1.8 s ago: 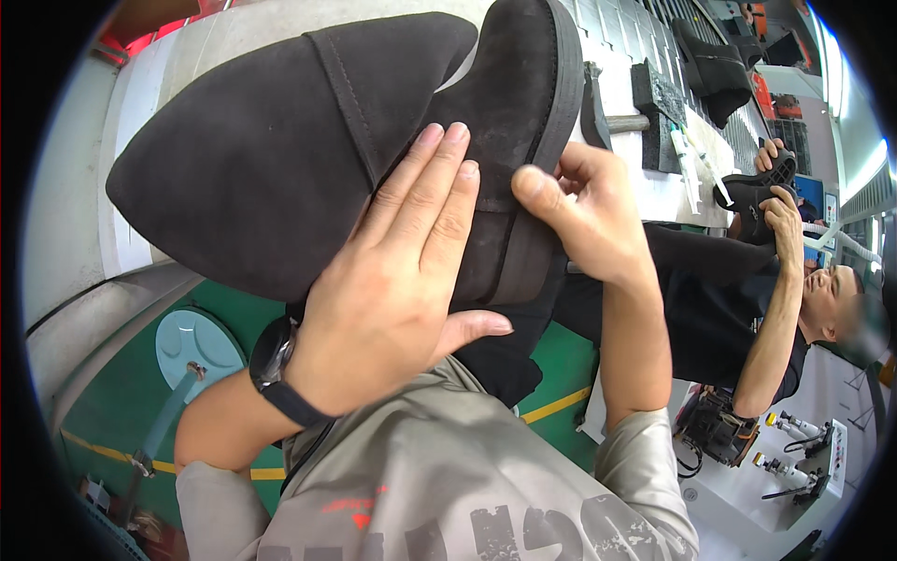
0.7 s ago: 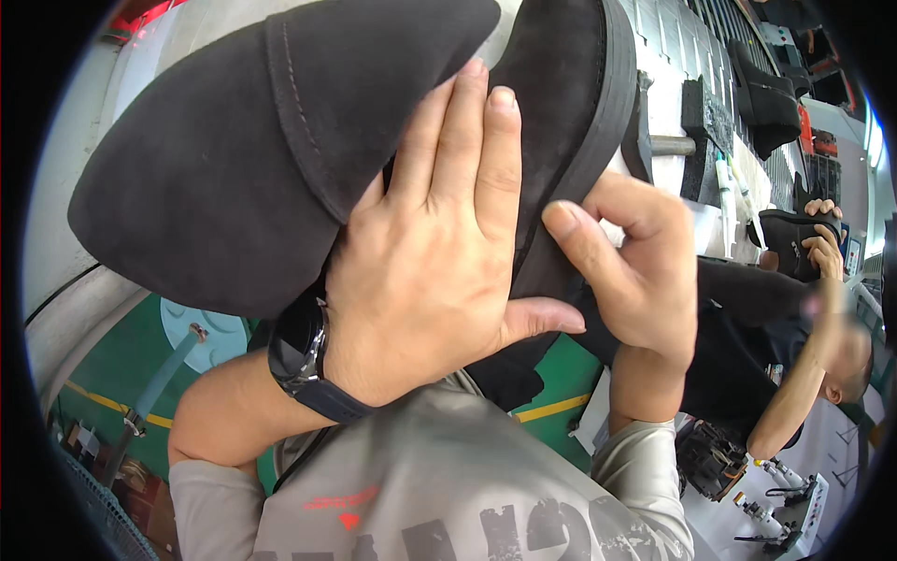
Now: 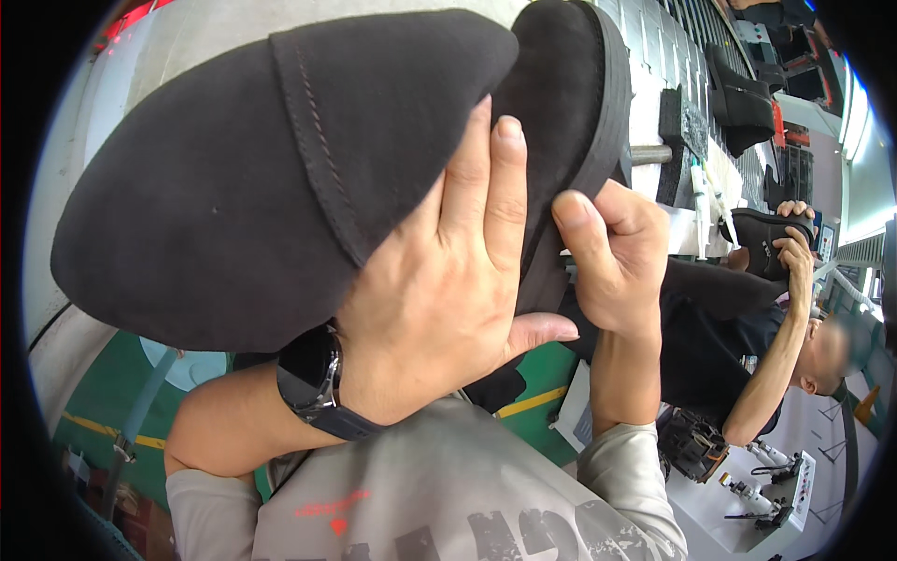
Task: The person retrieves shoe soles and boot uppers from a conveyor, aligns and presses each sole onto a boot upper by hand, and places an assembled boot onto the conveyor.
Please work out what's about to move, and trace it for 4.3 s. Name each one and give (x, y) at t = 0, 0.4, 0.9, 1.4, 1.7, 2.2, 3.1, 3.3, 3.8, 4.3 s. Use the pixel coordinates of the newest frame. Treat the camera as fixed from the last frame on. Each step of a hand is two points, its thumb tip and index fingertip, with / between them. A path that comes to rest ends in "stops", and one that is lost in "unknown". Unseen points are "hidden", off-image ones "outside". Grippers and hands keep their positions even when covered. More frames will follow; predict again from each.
black suede zippered boot: (385, 175) (380, 167) (381, 141) (390, 145) (391, 146) (383, 156) (409, 152) (410, 162) (432, 150) (439, 148)
left hand: (561, 328)/(498, 114) (565, 279)/(502, 85) (552, 273)/(499, 84) (549, 241)/(504, 85) (548, 243)/(500, 83) (333, 285)/(388, 223) (498, 9)/(424, 20) (508, 19)/(420, 27) (483, 2)/(427, 2) (503, 12)/(423, 20)
right hand: (543, 197)/(558, 227) (575, 111)/(569, 171) (579, 123)/(570, 180) outside outside outside/(521, 15) outside outside (610, 104)/(565, 86) (577, 153)/(570, 206)

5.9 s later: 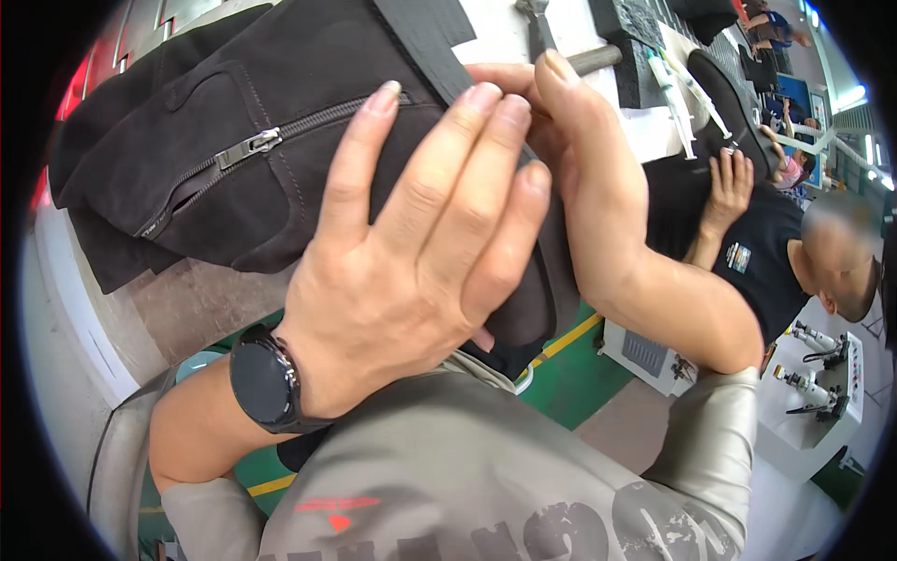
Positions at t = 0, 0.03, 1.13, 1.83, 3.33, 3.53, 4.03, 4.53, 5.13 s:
black suede zippered boot: (308, 147) (309, 147) (655, 80) (576, 195) (408, 252) (396, 265) (397, 268) (497, 263) outside
left hand: (498, 249)/(529, 159) (496, 229)/(531, 161) unknown

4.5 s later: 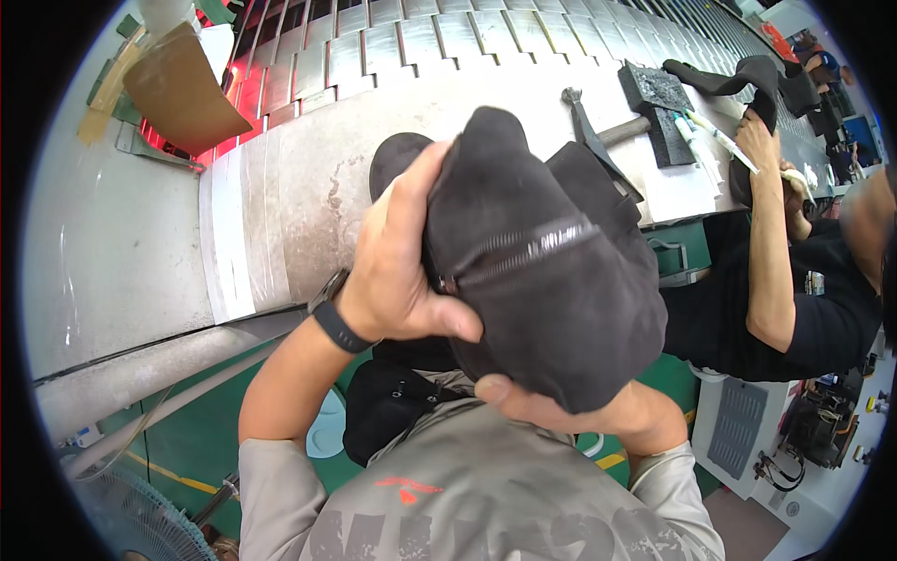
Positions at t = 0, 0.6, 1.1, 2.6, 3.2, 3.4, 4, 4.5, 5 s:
black suede zippered boot: (533, 252) (586, 33) outside (544, 0) stops
left hand: (483, 348)/(438, 135) (398, 228)/(359, 181) (401, 246)/(387, 220) (259, 120)/(233, 114) (321, 47)/(289, 51) (311, 53)/(282, 71) (346, 89)/(332, 102) (338, 88)/(322, 91) (334, 88)/(320, 88)

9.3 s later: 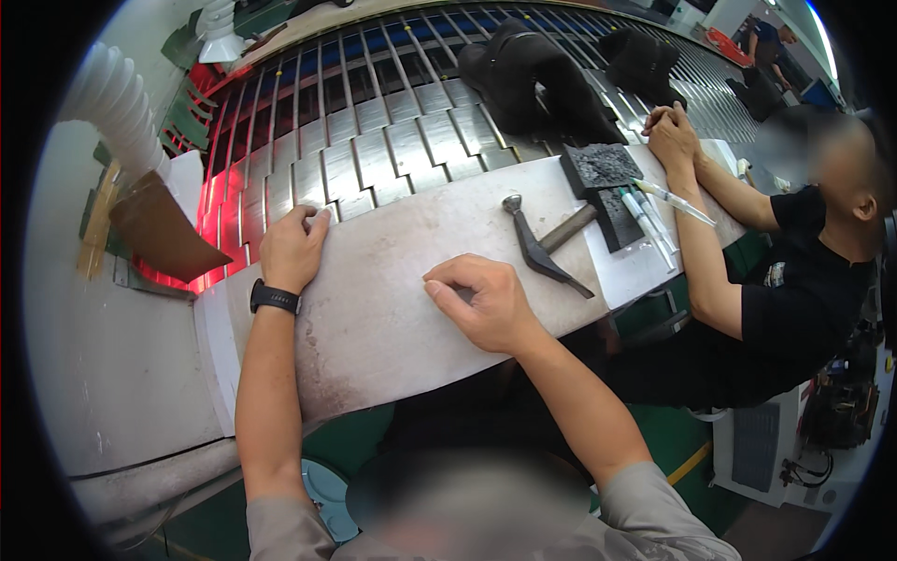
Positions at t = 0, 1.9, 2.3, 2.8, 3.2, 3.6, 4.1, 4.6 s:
left hand: (324, 208)/(311, 210) (319, 211)/(309, 213) (321, 211)/(311, 212) (312, 323)/(304, 308) (295, 371)/(291, 369) (292, 380)/(291, 379) (288, 394)/(286, 389) (289, 382)/(288, 382)
right hand: (433, 283)/(434, 283) (420, 286)/(420, 284) (420, 284)/(420, 284) (411, 293)/(416, 293) (400, 297)/(406, 296) (401, 323)/(404, 316) (408, 381)/(407, 366) (408, 349)/(424, 346)

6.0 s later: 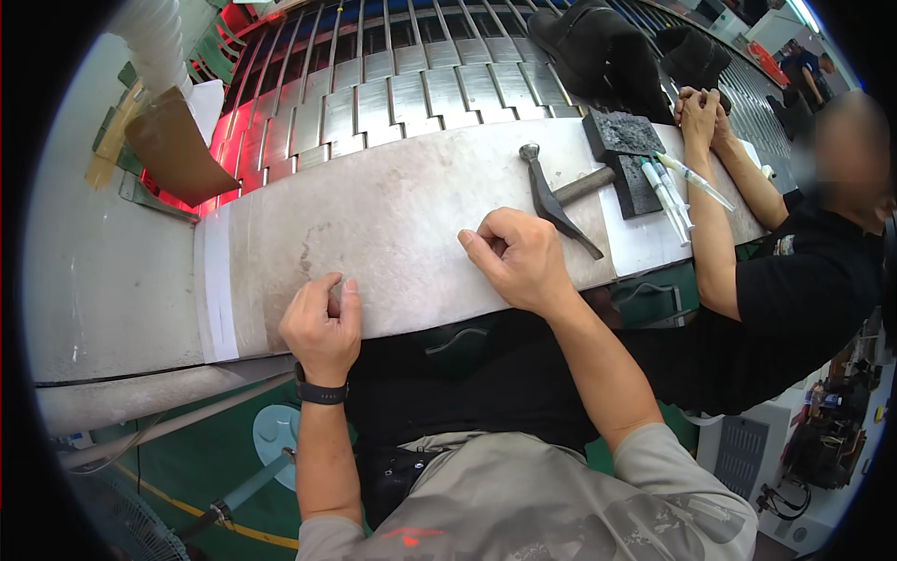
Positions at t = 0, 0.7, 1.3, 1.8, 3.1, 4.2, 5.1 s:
left hand: (345, 278)/(337, 274) (341, 282)/(334, 279) (339, 287)/(332, 283) (337, 288)/(329, 284) (333, 286)/(323, 284) (323, 291)/(314, 287) (322, 293)/(312, 291)
right hand: (467, 230)/(488, 242) (465, 239)/(488, 250) (463, 244)/(487, 253) (462, 244)/(481, 250) (457, 240)/(478, 249) (448, 245)/(469, 252) (441, 248)/(465, 258)

